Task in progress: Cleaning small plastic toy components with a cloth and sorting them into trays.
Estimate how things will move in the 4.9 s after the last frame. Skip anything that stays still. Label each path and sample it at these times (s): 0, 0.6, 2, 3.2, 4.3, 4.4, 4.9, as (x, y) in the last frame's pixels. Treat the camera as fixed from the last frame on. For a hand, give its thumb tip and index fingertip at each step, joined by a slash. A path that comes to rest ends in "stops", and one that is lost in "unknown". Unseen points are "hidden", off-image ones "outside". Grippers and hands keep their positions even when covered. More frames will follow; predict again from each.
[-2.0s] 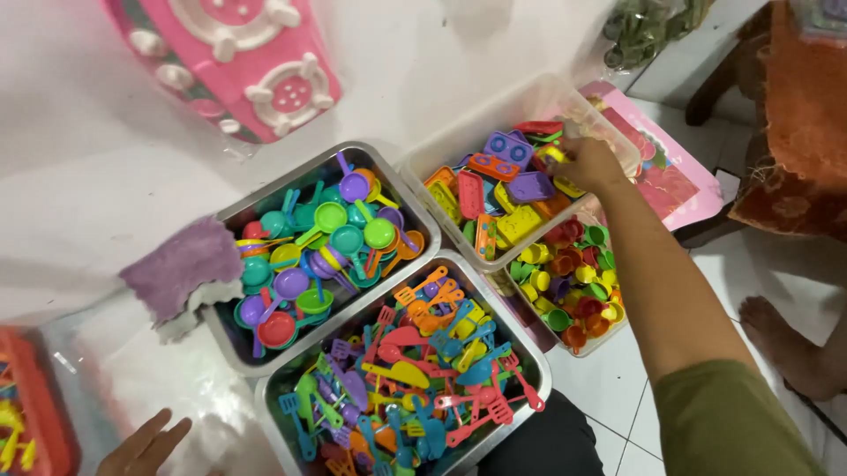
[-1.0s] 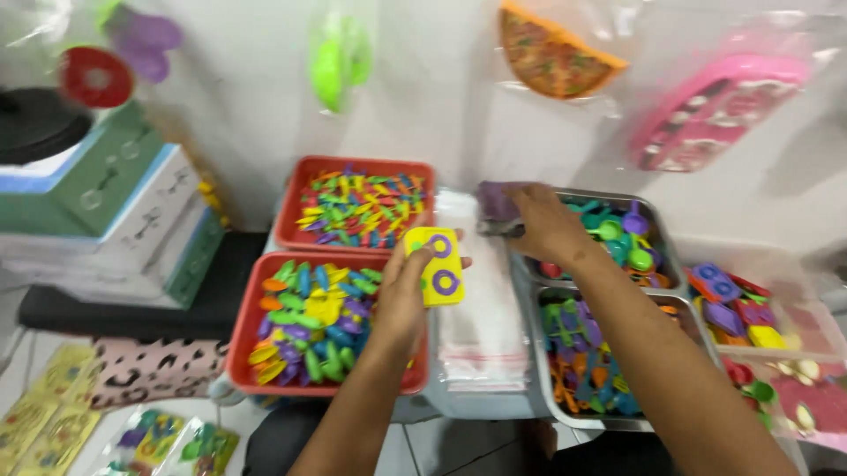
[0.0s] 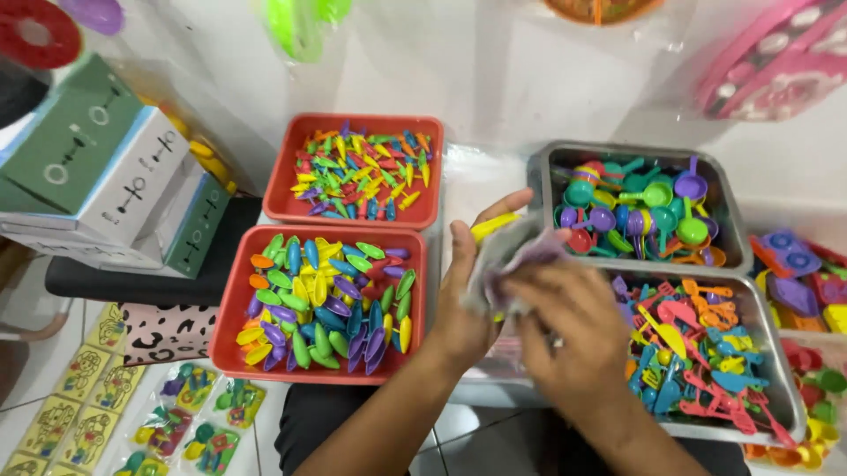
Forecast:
yellow toy stove with purple burners: (494, 238) (525, 304) (523, 263) (492, 256) (481, 259) (479, 262) (494, 249)
purple and grey cloth: (516, 262) (535, 238) (552, 258) (540, 265) (521, 304) (516, 305) (531, 260)
left hand: (445, 219)/(521, 191) (504, 255)/(540, 301) (537, 276)/(543, 214) (445, 239)/(510, 199) (448, 263)/(494, 210) (436, 256)/(489, 208) (462, 242)/(515, 211)
right hand: (510, 315)/(496, 287) (545, 292)/(542, 252) (538, 287)/(593, 247) (534, 305)/(535, 284) (519, 335)/(555, 262) (512, 340)/(546, 270) (518, 308)/(553, 256)

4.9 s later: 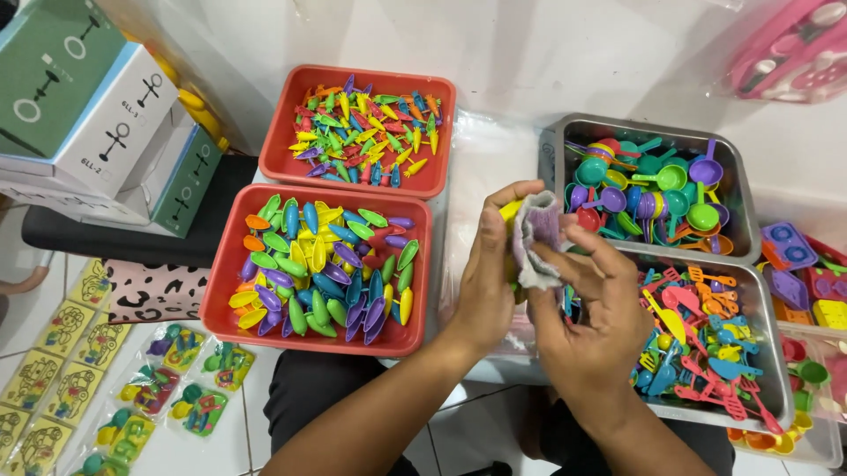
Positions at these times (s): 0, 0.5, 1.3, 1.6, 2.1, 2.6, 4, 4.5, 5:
yellow toy stove with purple burners: (512, 222) (494, 219) (486, 221) (476, 224) (525, 293) (523, 282) (514, 205) (569, 232) (569, 245)
purple and grey cloth: (540, 239) (508, 271) (508, 269) (511, 260) (553, 233) (554, 238) (521, 241) (610, 261) (617, 267)
left hand: (481, 213)/(536, 184) (454, 190)/(509, 167) (437, 170)/(512, 170) (421, 167)/(495, 145) (520, 213)/(560, 226) (524, 212)/(538, 263) (448, 201)/(511, 141) (560, 228)/(561, 181) (565, 245)/(565, 208)
right hand: (532, 286)/(577, 234) (513, 311)/(557, 235) (499, 318)/(480, 291) (521, 300)/(513, 266) (573, 283)/(552, 222) (575, 276)/(554, 226) (527, 289)/(517, 234) (616, 264)/(629, 200) (591, 240)/(614, 196)

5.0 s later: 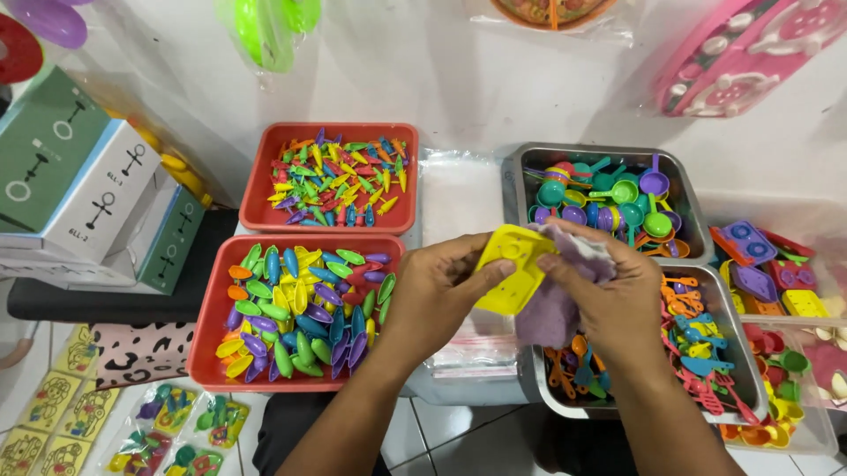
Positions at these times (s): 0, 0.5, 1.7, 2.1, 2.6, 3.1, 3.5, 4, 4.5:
yellow toy stove with purple burners: (513, 268) (548, 259) (535, 260) (510, 296) (527, 271) (483, 284) (507, 282) (525, 266) (499, 293)
purple and grey cloth: (560, 284) (602, 267) (585, 271) (541, 276) (580, 265) (517, 284) (550, 283) (562, 251) (527, 276)
left hand: (507, 269)/(506, 235) (525, 301)/(526, 264) (522, 288)/(530, 261) (502, 279)/(503, 260) (513, 280)/(496, 250) (491, 284)/(500, 228) (505, 271)/(470, 194) (513, 272)/(484, 220) (495, 275)/(498, 219)
right hand: (534, 261)/(548, 220) (567, 231)/(590, 212) (566, 252)/(576, 221) (575, 301)/(532, 241) (577, 262)/(580, 234) (551, 311)/(508, 254) (542, 278)/(547, 253) (578, 291)/(567, 235) (539, 293)/(517, 245)

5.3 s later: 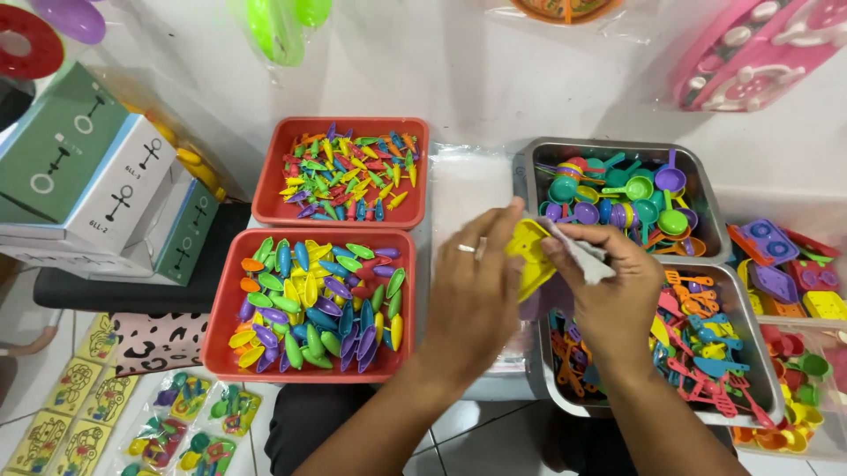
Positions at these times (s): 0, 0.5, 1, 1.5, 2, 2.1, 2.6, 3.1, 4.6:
yellow toy stove with purple burners: (529, 258) (498, 259) (477, 236) (470, 235) (451, 243) (449, 243) (458, 252) (493, 234) (481, 253)
purple and grey cloth: (565, 262) (575, 250) (501, 266) (494, 286) (487, 300) (490, 297) (505, 284) (507, 279) (516, 263)
left hand: (519, 252)/(521, 200) (507, 251)/(492, 187) (447, 225)/(490, 187) (444, 234)/(485, 192) (410, 240)/(446, 183) (404, 242)/(440, 179) (419, 237)/(468, 182) (454, 240)/(513, 199) (453, 227)/(493, 192)
right hand: (539, 242)/(552, 229) (599, 230)/(600, 210) (511, 308)/(490, 266) (510, 327)/(480, 285) (509, 333)/(474, 301) (510, 335)/(479, 296) (507, 315)/(494, 275) (501, 308)/(488, 270) (531, 300)/(516, 251)

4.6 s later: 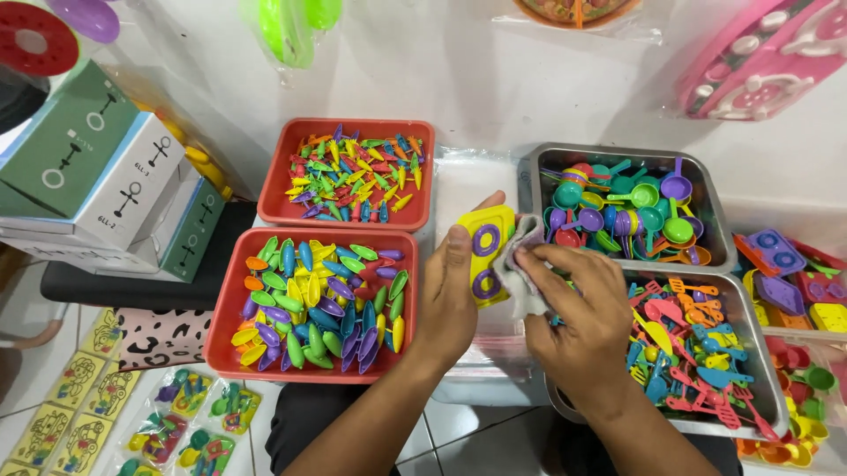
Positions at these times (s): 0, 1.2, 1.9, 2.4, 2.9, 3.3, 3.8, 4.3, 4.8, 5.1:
yellow toy stove with purple burners: (486, 257) (456, 245) (479, 245) (499, 254) (489, 265) (443, 245) (461, 245) (499, 276) (464, 255) (481, 257)
purple and grey cloth: (520, 267) (492, 280) (499, 278) (528, 272) (529, 254) (481, 283) (476, 299) (540, 251) (494, 291) (505, 280)
left hand: (458, 231)/(498, 197) (420, 215)/(471, 189) (427, 241)/(499, 187) (499, 257)/(523, 220) (464, 219)/(514, 205) (399, 207)/(444, 184) (381, 240)/(468, 201) (507, 249)/(537, 254) (426, 213)/(476, 191) (449, 228)/(505, 201)
right hand: (535, 305)/(520, 255) (516, 325)/(486, 275) (512, 319)/(491, 262) (533, 264)/(528, 240) (528, 265)/(523, 245) (509, 325)/(470, 278) (481, 322)/(460, 290) (534, 261)/(531, 261) (516, 333)/(487, 282) (524, 315)/(503, 267)

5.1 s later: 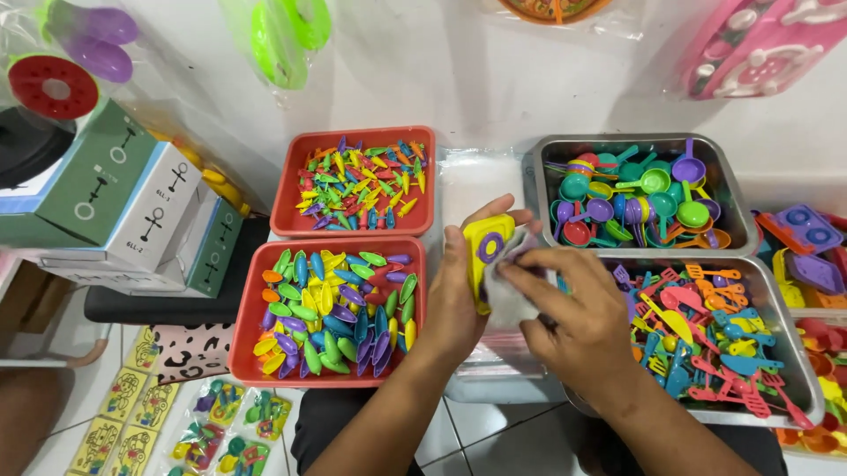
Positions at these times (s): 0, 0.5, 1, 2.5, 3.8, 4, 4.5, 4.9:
yellow toy stove with purple burners: (486, 257) (482, 251) (500, 278) (451, 252) (464, 253) (453, 252) (469, 238) hidden
purple and grey cloth: (511, 278) (498, 293) (546, 277) (485, 310) (563, 289) (593, 307) (498, 278) (528, 263)
left hand: (451, 230)/(508, 199) (432, 235)/(508, 201) (456, 231)/(527, 216) (393, 232)/(452, 186) (410, 221)/(463, 184) (400, 213)/(445, 178) (424, 228)/(474, 188) (463, 256)/(517, 261)
right hand: (533, 311)/(507, 265) (495, 319)/(490, 277) (549, 294)/(541, 245) (502, 338)/(472, 304) (572, 288)/(565, 242) (579, 273)/(570, 251) (516, 338)/(481, 284) (522, 316)/(496, 273)

